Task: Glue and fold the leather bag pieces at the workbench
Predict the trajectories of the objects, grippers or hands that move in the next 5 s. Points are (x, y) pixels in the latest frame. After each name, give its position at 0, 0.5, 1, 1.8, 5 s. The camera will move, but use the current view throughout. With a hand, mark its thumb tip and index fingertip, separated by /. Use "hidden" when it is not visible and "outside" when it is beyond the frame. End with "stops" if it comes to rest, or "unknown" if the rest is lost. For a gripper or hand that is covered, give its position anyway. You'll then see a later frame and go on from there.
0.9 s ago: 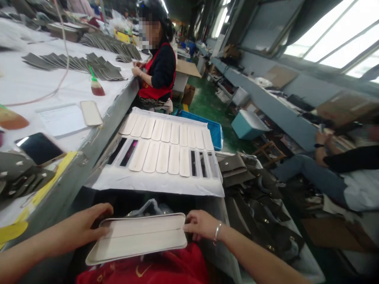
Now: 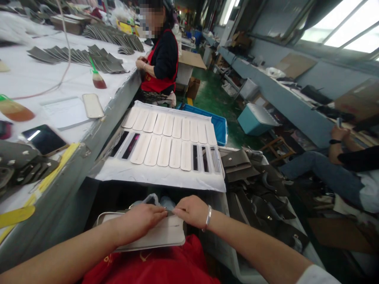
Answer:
olive leather bag with cream base: (144, 231) (136, 229) (131, 229) (139, 225) (137, 224)
left hand: (160, 219)/(171, 217) (141, 215)/(155, 212) (128, 217)/(145, 211) (92, 230)/(116, 213) (112, 236)/(116, 228)
right hand: (174, 213)/(177, 217) (167, 213)/(161, 209) (143, 212)/(135, 212) (132, 210)/(128, 213) (136, 224)/(124, 248)

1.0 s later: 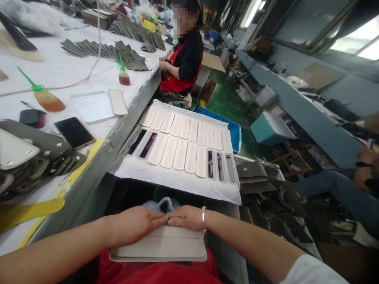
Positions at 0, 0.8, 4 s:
olive leather bag with cream base: (159, 241) (167, 238) (164, 236)
left hand: (156, 227)/(172, 222) (121, 236)/(144, 221) (141, 246)/(144, 237)
right hand: (169, 224)/(160, 221) (159, 219)/(152, 221) (162, 235)/(149, 260)

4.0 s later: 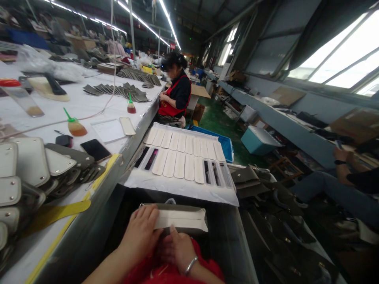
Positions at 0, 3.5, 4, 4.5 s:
olive leather bag with cream base: (174, 219) hidden hidden (155, 240)
flat yellow plastic tool: (52, 215) (52, 215) (23, 250) (129, 215)
left hand: (157, 225)/(158, 220) (92, 216)/(82, 194) (64, 257)/(72, 237) (99, 247)/(105, 227)

